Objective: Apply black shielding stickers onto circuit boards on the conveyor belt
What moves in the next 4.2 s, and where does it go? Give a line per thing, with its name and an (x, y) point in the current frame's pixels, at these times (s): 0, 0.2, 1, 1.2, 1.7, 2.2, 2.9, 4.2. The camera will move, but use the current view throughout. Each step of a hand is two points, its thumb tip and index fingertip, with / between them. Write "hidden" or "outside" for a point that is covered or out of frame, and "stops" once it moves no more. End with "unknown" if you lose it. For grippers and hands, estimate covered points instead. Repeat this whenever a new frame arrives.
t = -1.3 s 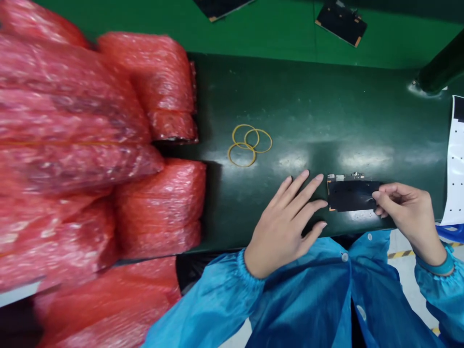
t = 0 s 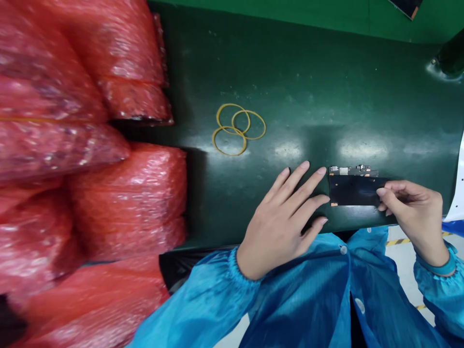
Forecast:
black circuit board: (353, 185) (353, 185) (351, 183) (351, 185) (349, 182) (316, 102) outside outside
black shielding sticker: (357, 190) (356, 191) (356, 188) (354, 189) (353, 185) (319, 104) outside outside
left hand: (322, 213)/(327, 201) (322, 214)/(327, 201) (325, 222)/(347, 199) (327, 222)/(344, 198) (318, 217)/(341, 196) (302, 115)/(314, 51) (9, 158)/outside (311, 171)/(306, 180)
right hand: (376, 187)/(378, 192) (376, 188)/(378, 193) (377, 189)/(372, 192) (398, 194)/(391, 185) (364, 208)/(370, 172) (384, 180)/(390, 151) (363, 185)/(357, 167) unknown

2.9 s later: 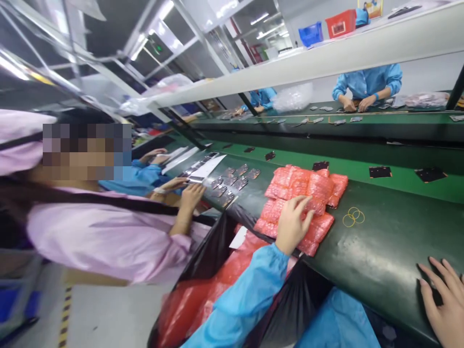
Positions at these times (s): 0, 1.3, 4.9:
left hand: (313, 209)/(315, 198) (381, 240)/(377, 246) unknown

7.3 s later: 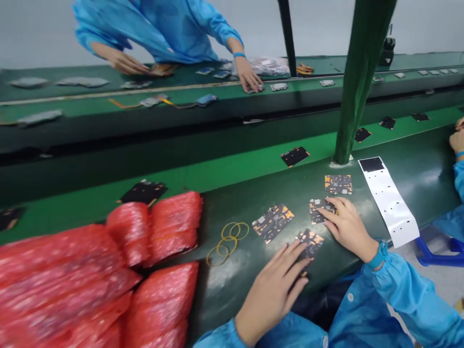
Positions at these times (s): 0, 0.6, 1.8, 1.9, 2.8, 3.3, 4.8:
black circuit board: (310, 244) (289, 247) stops
white sticker backing sheet: (388, 201) (385, 198) (322, 273) (320, 275) (307, 284) (301, 276) (286, 274)
black shielding sticker: (371, 164) (373, 166) hidden hidden hidden (305, 240) (298, 242)
left hand: (305, 277)/(314, 262) (361, 183)/(364, 168) (328, 223)/(337, 223) (325, 225)/(335, 225) (311, 250)/(322, 249) (288, 260)/(289, 259) (271, 275)/(272, 282)
right hand: (329, 220)/(320, 212) (372, 174)/(384, 158) (336, 217)/(326, 220) (335, 220)/(324, 222) (325, 244)/(309, 245) (321, 234)/(317, 213) (314, 234)/(317, 240)

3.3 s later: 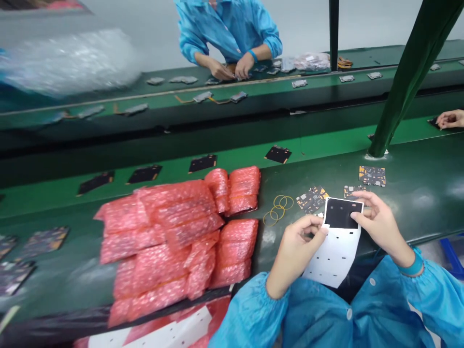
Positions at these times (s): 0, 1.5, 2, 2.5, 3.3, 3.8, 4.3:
black circuit board: (325, 220) (325, 220) (325, 220) (325, 220) (325, 220) (337, 234) (338, 235)
white sticker backing sheet: (336, 244) (325, 239) outside (167, 339) stops
black shielding sticker: (343, 214) (338, 214) (344, 205) (359, 195) (337, 223) (340, 236) (334, 234)
left hand: (326, 229)/(326, 229) (313, 237)/(313, 242) outside unknown
right hand: (353, 214)/(351, 196) (349, 212)/(351, 217) (372, 192)/(373, 193) (372, 200)/(376, 203) (351, 217)/(355, 222) (356, 226)/(363, 231) (348, 228)/(356, 234)

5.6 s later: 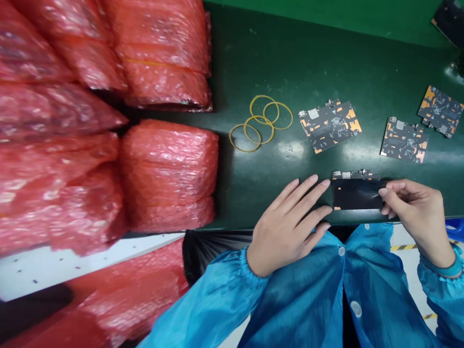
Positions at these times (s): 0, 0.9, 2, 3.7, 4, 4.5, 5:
white sheet of black stickers: hidden hidden hidden outside (456, 153) outside (456, 169)
black shielding sticker: hidden hidden hidden outside (432, 187) outside (439, 205)
left hand: (327, 220)/(329, 211) (328, 227)/(344, 203) (340, 204)/(363, 178) outside (436, 202)/(433, 193) outside outside
right hand: (377, 189)/(380, 194) (376, 189)/(375, 196) (380, 199)/(397, 167) outside (463, 195)/outside outside outside

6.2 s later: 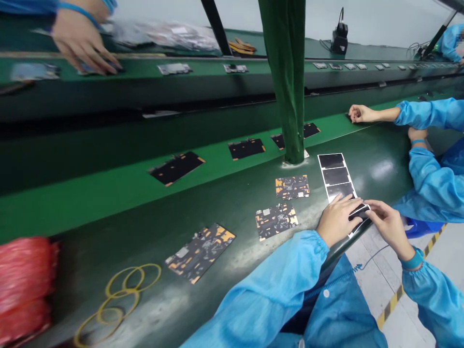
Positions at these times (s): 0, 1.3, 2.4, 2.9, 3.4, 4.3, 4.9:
black circuit board: (276, 220) (276, 220) (276, 220) (276, 220) (276, 254) (284, 267) (284, 267)
black shielding sticker: (359, 213) (360, 218) (369, 251) (323, 242) (313, 251) (286, 271) (284, 272)
left hand: (361, 218)/(366, 201) (361, 217)/(366, 208) (360, 195)/(367, 199) (314, 243)/(323, 241) (277, 263)/(272, 225) (256, 325)/(263, 300) (256, 324)/(260, 303)
right hand: (366, 211)/(364, 204) (369, 210)/(367, 209) (391, 257)/(385, 262) (337, 238)/(336, 233) (322, 242)/(330, 245) (294, 259)/(305, 261) (293, 259)/(304, 260)

